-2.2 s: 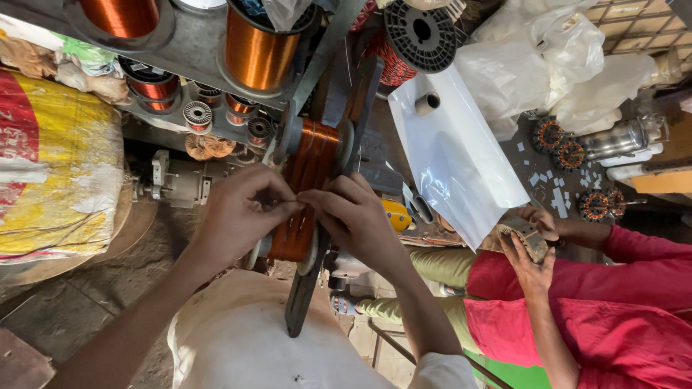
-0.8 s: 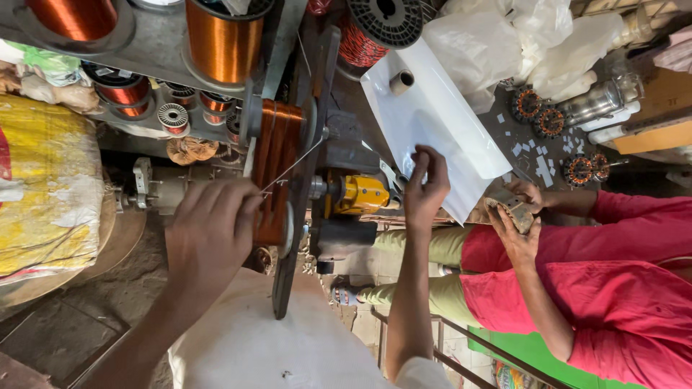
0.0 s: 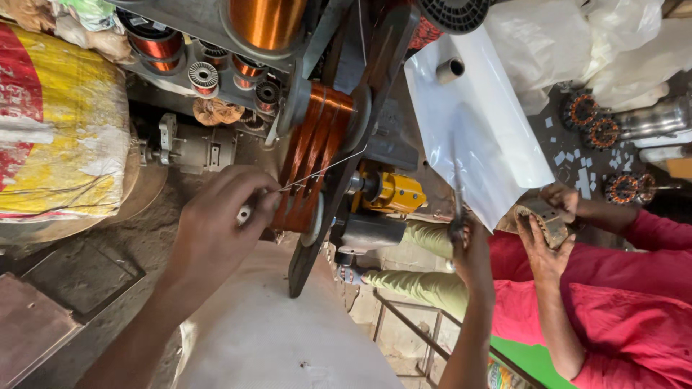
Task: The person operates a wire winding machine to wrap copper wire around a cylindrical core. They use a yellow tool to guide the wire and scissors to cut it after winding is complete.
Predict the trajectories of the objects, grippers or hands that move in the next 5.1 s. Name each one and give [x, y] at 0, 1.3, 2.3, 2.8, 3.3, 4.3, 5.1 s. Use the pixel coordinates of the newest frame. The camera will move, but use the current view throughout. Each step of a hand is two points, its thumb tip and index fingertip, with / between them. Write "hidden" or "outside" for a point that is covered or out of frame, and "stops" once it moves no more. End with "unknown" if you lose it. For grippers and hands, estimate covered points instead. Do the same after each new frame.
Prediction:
winding frame with copper coil: [314, 159] [314, 159] [314, 159] [312, 152] [311, 158] [316, 172] [316, 184]
black-handled scissors: [457, 203] [291, 245] hidden hidden hidden hidden hidden
thin white tie wire: [322, 171] [339, 169] hidden hidden hidden hidden hidden
left hand: [274, 199]/[272, 187] [289, 206]/[283, 195] [452, 191]/[455, 177] [330, 197]/[264, 156] [353, 225]/[271, 192] [355, 224]/[280, 210] [353, 232]/[272, 190]
right hand: [454, 235]/[464, 221] [279, 293]/[265, 257] [587, 227]/[530, 212] [432, 115]/[380, 99] [382, 147]/[314, 116] [314, 157]/[309, 146] [389, 224]/[293, 146]

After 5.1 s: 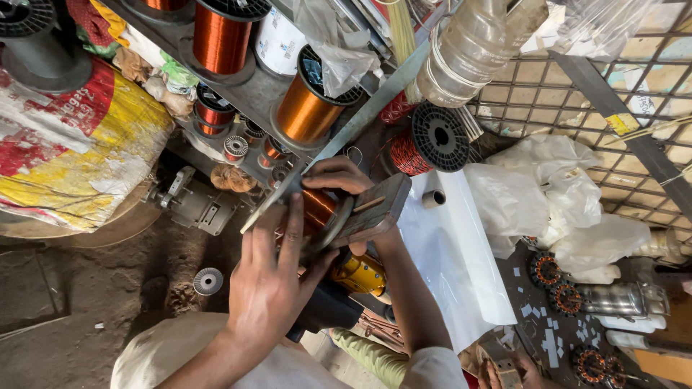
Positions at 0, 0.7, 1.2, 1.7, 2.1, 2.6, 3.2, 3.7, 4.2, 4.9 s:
winding frame with copper coil: [316, 212] [302, 210] [302, 221] [309, 215] [310, 214] [308, 221] [275, 238] [302, 216] [292, 212] [315, 205]
left hand: [330, 252]/[291, 191] [233, 225]/[237, 235] [279, 287]/[256, 230] [319, 255]/[268, 219] [322, 255]/[277, 226] [325, 265]/[269, 221] [270, 284]/[244, 249] [208, 298]/[222, 289] [210, 281]/[222, 278] [218, 277]/[221, 281]
right hand: [357, 250]/[311, 180] [327, 274]/[329, 256] [353, 159]/[300, 190] [346, 152]/[314, 181] [348, 151]/[319, 181] [358, 158]/[311, 184] [292, 225]/[259, 226] [243, 324]/[278, 297] [268, 342]/[260, 296] [359, 298]/[365, 293]

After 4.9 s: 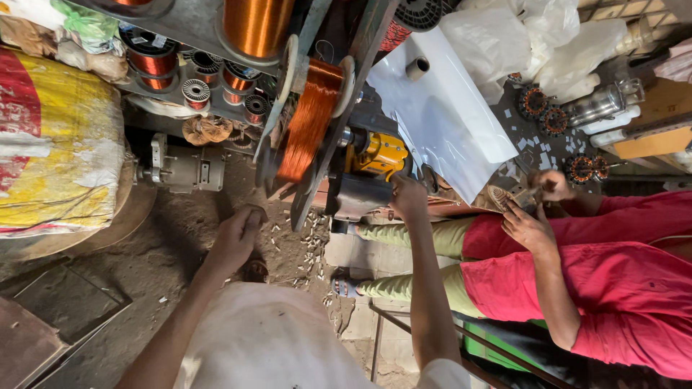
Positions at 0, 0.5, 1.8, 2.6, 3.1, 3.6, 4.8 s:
winding frame with copper coil: [310, 121] [301, 117] [308, 139] [305, 124] [323, 133] [322, 125] [306, 126]
yellow crank handle: [393, 173] [390, 185] [414, 142] [399, 188] [418, 141] [397, 175] [399, 186]
left hand: [259, 216]/[264, 220] [248, 231]/[253, 230] [249, 246]/[253, 247] [251, 248]/[257, 250] [254, 252]/[258, 252] [254, 256]/[259, 257] [252, 258]/[257, 260]
right hand: [388, 189]/[391, 183] [394, 202]/[393, 196] [428, 118]/[430, 123] [413, 193]/[413, 205] [430, 119]/[433, 124] [397, 201]/[397, 189] [409, 194]/[410, 203]

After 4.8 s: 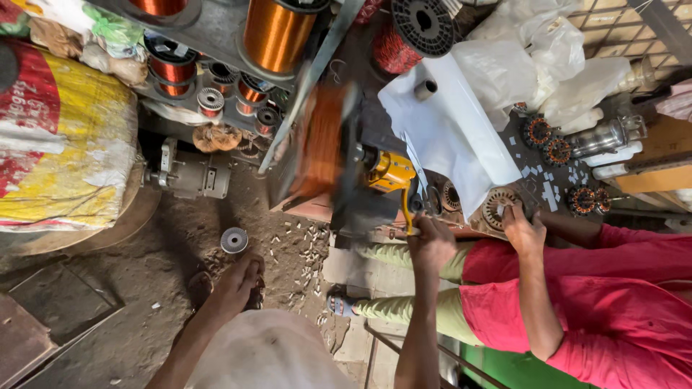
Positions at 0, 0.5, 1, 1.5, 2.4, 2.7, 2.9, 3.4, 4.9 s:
yellow crank handle: [407, 209] [420, 162] [404, 209] [425, 161] [433, 173] [413, 173] [404, 189] [434, 174] [402, 192]
right hand: [417, 217]/[417, 226] [430, 151]/[433, 147] [412, 220]/[410, 227] [434, 146]/[439, 145] [457, 154]/[452, 161] [404, 169]/[412, 168] [407, 206]/[403, 206] [459, 151]/[454, 162] [405, 199]/[402, 197]

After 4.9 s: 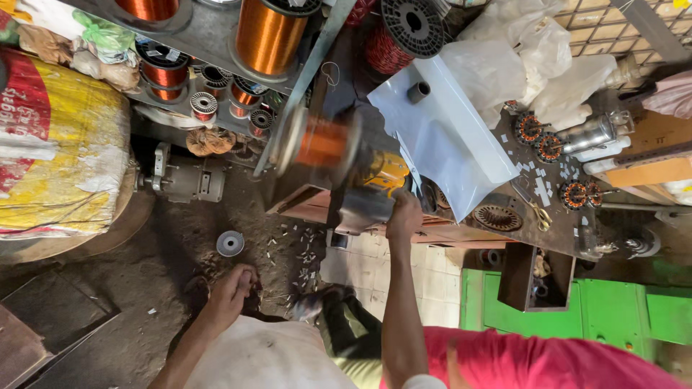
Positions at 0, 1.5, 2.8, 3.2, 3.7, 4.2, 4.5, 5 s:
yellow crank handle: [394, 190] [426, 202] [415, 169] [395, 203] [418, 163] [405, 212] [427, 173] [398, 204]
right hand: [397, 197]/[394, 195] [463, 185]/[452, 206] [423, 155]/[426, 154] [438, 217]/[437, 215] [542, 211]/[497, 203] [540, 193]/[509, 179] [551, 197]/[520, 177] [566, 176]/[525, 161]

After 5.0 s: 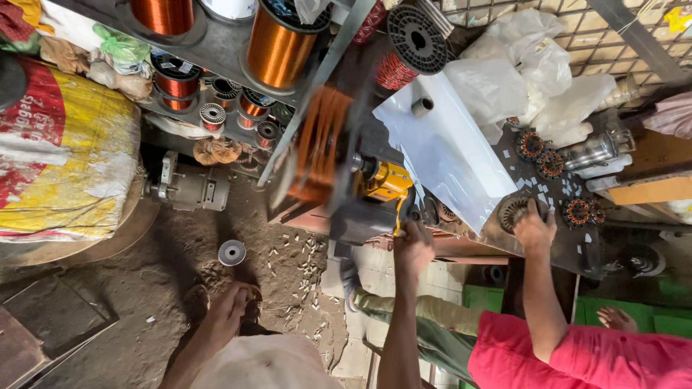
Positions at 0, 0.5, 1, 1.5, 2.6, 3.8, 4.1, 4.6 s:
winding frame with copper coil: [320, 145] [330, 161] [321, 153] [331, 151] [315, 149] [328, 157] [315, 158] [323, 160]
yellow crank handle: [400, 213] [419, 174] [406, 224] [409, 174] [405, 182] [403, 199] [404, 225] [417, 175]
right hand: [565, 188]/[525, 173] [551, 210]/[521, 196] [499, 235]/[507, 207] [504, 237]/[507, 210] [502, 226]/[509, 202] [503, 225]/[507, 204] [499, 234]/[499, 211] [505, 230]/[511, 207]

